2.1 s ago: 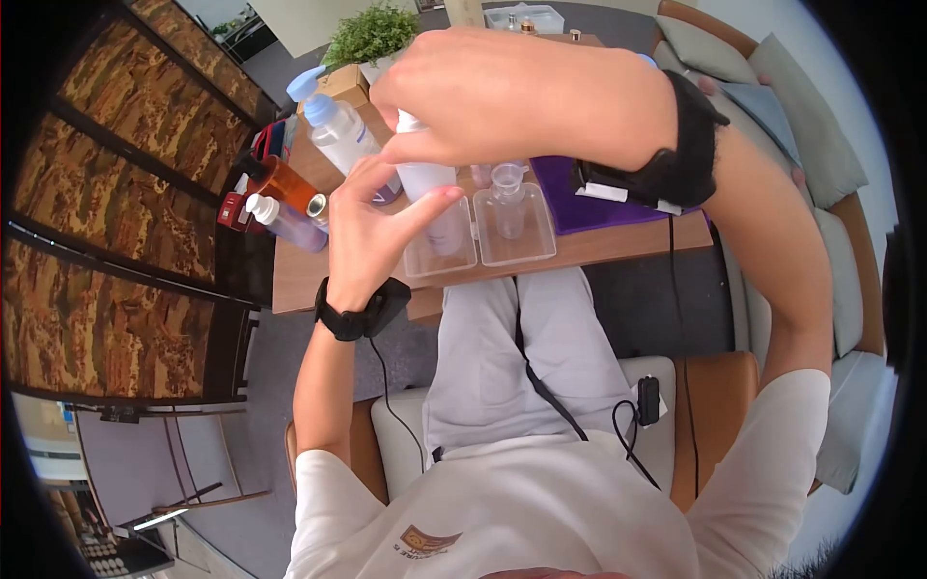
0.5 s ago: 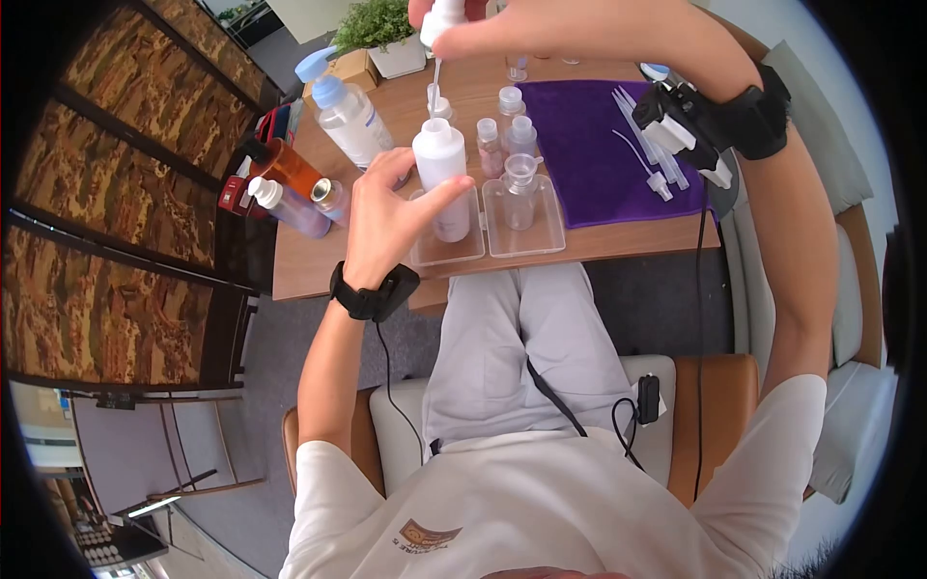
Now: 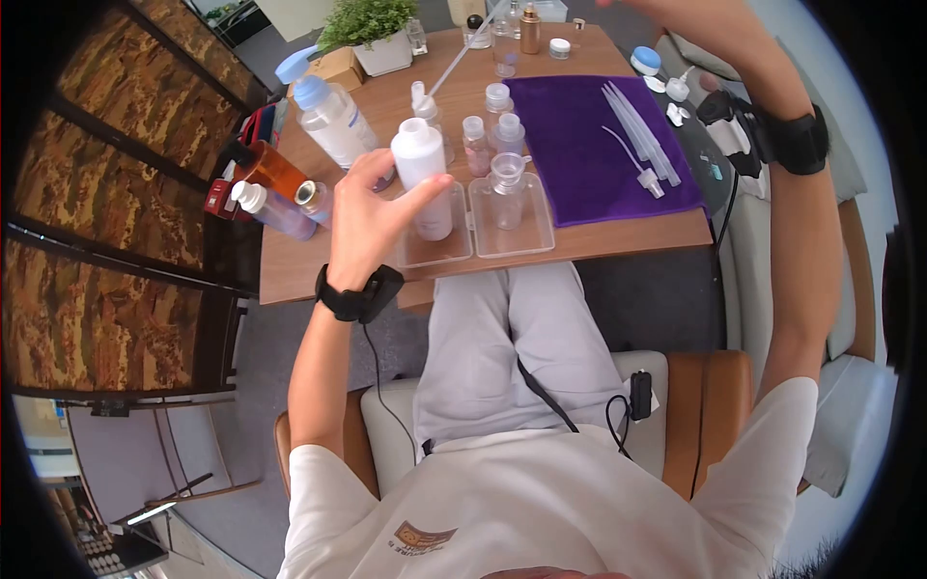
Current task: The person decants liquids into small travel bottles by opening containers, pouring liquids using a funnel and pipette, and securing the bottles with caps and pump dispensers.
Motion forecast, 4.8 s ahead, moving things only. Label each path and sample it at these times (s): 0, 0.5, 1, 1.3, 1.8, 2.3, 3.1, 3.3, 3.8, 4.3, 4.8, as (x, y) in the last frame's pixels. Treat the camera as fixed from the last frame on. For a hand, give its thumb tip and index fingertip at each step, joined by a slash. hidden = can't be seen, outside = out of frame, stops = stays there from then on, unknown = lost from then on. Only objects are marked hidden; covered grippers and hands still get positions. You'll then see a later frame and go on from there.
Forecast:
tall frosted white bottle: (424, 179) (425, 182) (430, 190) (438, 187) (432, 178) (436, 169) (434, 159) (436, 156) (438, 152) stops
white spray pump with long tube: (492, 14) (646, 132) (608, 171) stops
left hand: (439, 184)/(417, 159) (443, 188)/(417, 165) (446, 201)/(424, 171) (454, 201)/(431, 168) (454, 197)/(437, 148) (451, 189)/(449, 139) (443, 179)/(452, 130) (441, 178)/(455, 127) (443, 171)/(462, 124) stops
right hand: outside (633, 134)/(645, 120) (594, 170)/(616, 158) (556, 157)/(560, 180) (520, 149)/(532, 180) (520, 148)/(527, 172) (517, 147)/(529, 173) (517, 146)/(533, 172) (530, 149)/(534, 172) stops

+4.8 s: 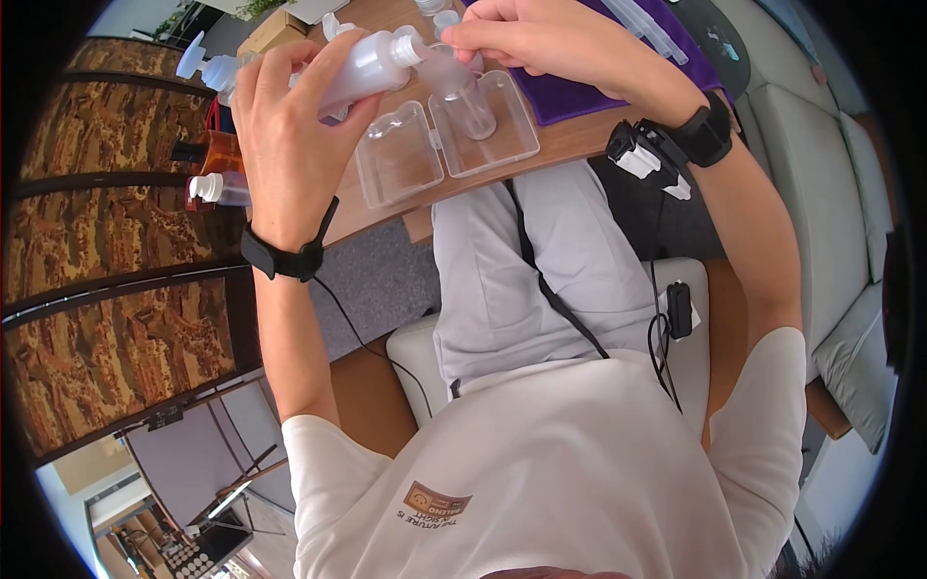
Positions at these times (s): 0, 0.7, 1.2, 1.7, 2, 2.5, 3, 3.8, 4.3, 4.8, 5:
tall frosted white bottle: (353, 72) (345, 71) (324, 89) (353, 122) stops
white spray pump with long tube: (590, 59) (590, 59) (590, 59) (590, 59) (590, 59) (590, 59) (590, 59) (590, 59) (590, 59) (594, 59) (617, 57)
left hand: (365, 93)/(365, 35) (375, 89)/(350, 34) (349, 96)/(328, 76) (369, 130)/(344, 106) (373, 136)/(348, 110) (274, 198)/(309, 213) (298, 177)/(319, 222) (299, 179)/(320, 224) (302, 178)/(322, 223) stops
right hand: (453, 36)/(471, 65) (454, 40)/(473, 66) (475, 28)/(501, 62) (553, 109)/(564, 131) (555, 120)/(560, 133) (594, 99)/(613, 133) (594, 93)/(614, 132) (591, 97)/(613, 134) (599, 98)/(613, 93) (587, 65)/(607, 49) (610, 60)/(626, 47)

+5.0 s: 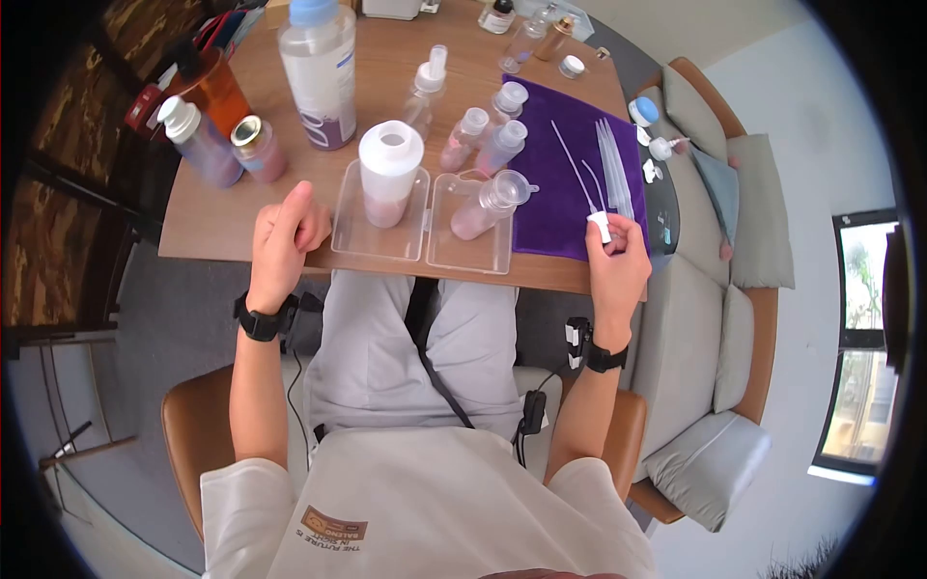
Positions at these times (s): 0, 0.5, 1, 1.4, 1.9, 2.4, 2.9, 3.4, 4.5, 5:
white spray pump with long tube: (600, 224) (680, 182) (660, 106) (430, 82) (394, 126) (401, 112) (401, 115) (412, 126) (399, 120) (398, 117)
left hand: (299, 185)/(290, 245) (306, 183)/(294, 242) (309, 184)/(297, 242) (312, 182)/(300, 240) (312, 181)/(300, 237) (390, 181)/(356, 90) (404, 171)/(364, 78) (412, 175)/(372, 77) (411, 177)/(383, 85) (406, 188)/(372, 129)
right hand: (594, 225)/(610, 220) (675, 196)/(679, 165) (657, 129)/(647, 80) (450, 101)/(418, 63) (400, 134)/(398, 107) (389, 132)/(454, 102) (403, 145)/(466, 120) (410, 158)/(471, 134) (568, 141)/(554, 123) (576, 218)/(562, 224)

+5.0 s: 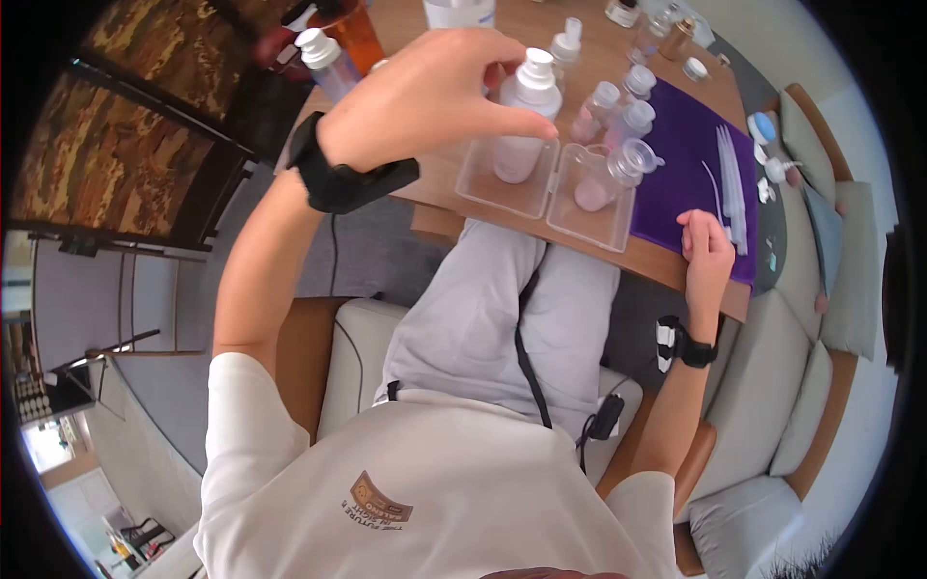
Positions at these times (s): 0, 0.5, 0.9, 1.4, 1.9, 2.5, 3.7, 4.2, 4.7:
tall frosted white bottle: (526, 123) (502, 83) outside outside (403, 17) (405, 31) (407, 50) stops
white spray pump with long tube: (536, 69) outside outside outside outside outside stops
left hand: (539, 132)/(510, 78) (497, 65)/(476, 32) outside outside (404, 3)/outside (401, 20)/outside (386, 48)/(337, 76) (422, 99)/(398, 147) (411, 97)/(395, 147)

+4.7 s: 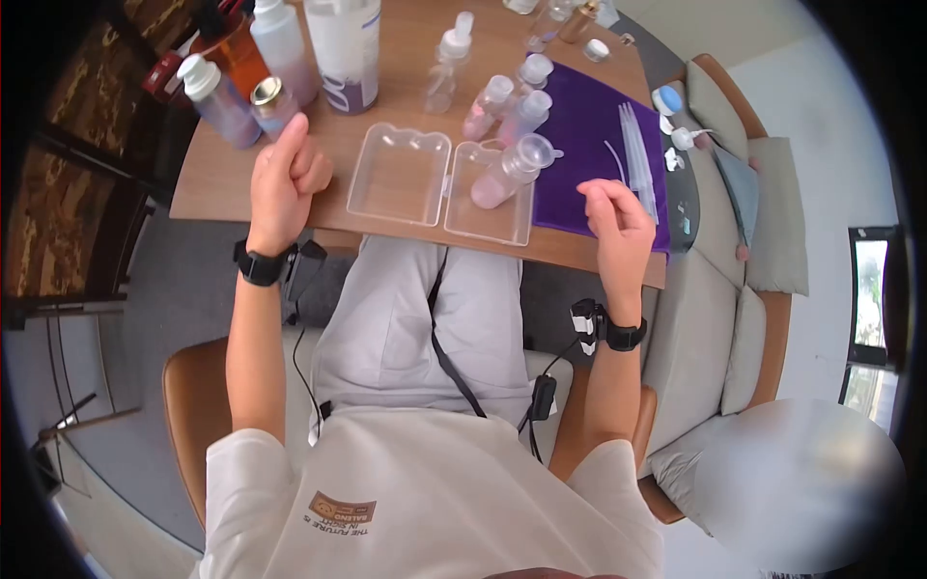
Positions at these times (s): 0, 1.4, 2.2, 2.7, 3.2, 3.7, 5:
small clear funnel: (535, 151) (602, 179) (600, 187) stops
clear pump with curved tube: (633, 214) (633, 214) (636, 213) (695, 171) (670, 155) (554, 146) (536, 152)
left hand: (292, 118)/(280, 175) (301, 123)/(283, 177) (303, 123)/(284, 177) (304, 123)/(286, 177) (309, 124)/(288, 178) (439, 184)/(411, 166) (521, 200)/(510, 154)
right hand: (589, 189)/(579, 187) (622, 183)/(625, 181) (627, 219)/(644, 202) (696, 189)/(698, 161) (665, 174)/(659, 138) (573, 167)/(542, 132) (528, 169)/(554, 140)

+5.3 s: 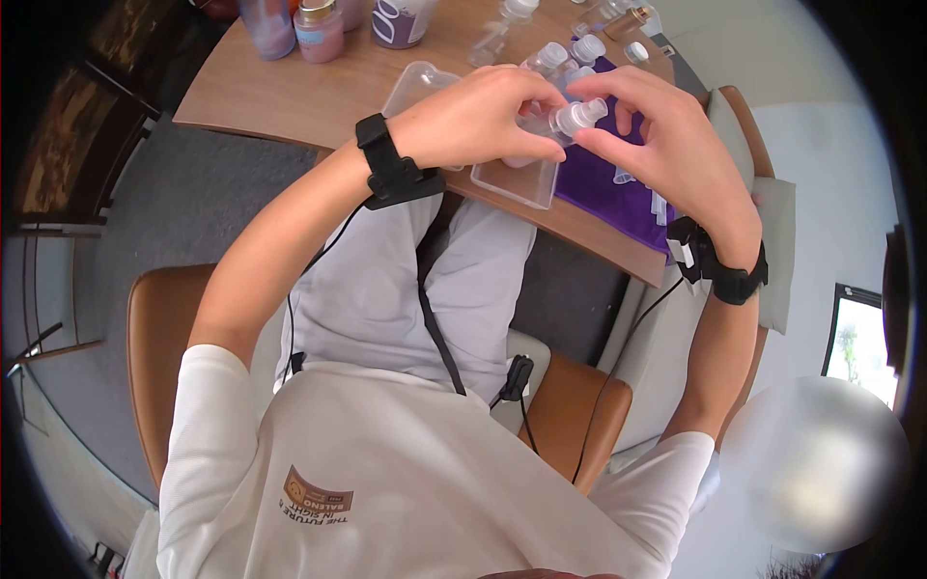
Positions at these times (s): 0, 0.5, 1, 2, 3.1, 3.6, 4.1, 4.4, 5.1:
small clear travel bottle: (535, 135) (535, 135) (536, 136) (547, 143) (561, 37) stops
clear pump with curved tube: (578, 116) (578, 117) (579, 118) (588, 117) (583, 14) (577, 20) stops
left hand: (555, 158)/(554, 111) (554, 157)/(554, 112) (554, 158)/(556, 114) (474, 187)/(488, 159) (392, 92)/(402, 73) (392, 95)/(402, 78) (393, 98)/(400, 80) (396, 100)/(401, 81) (397, 109)/(417, 77)
right hand: (570, 125)/(606, 117) (576, 128)/(603, 118) (580, 129)/(601, 116) (578, 136)/(588, 102) (587, 25)/(595, 31) (573, 33)/(586, 36) (607, 153)/(604, 172) (581, 172)/(584, 196) (551, 179)/(570, 201)

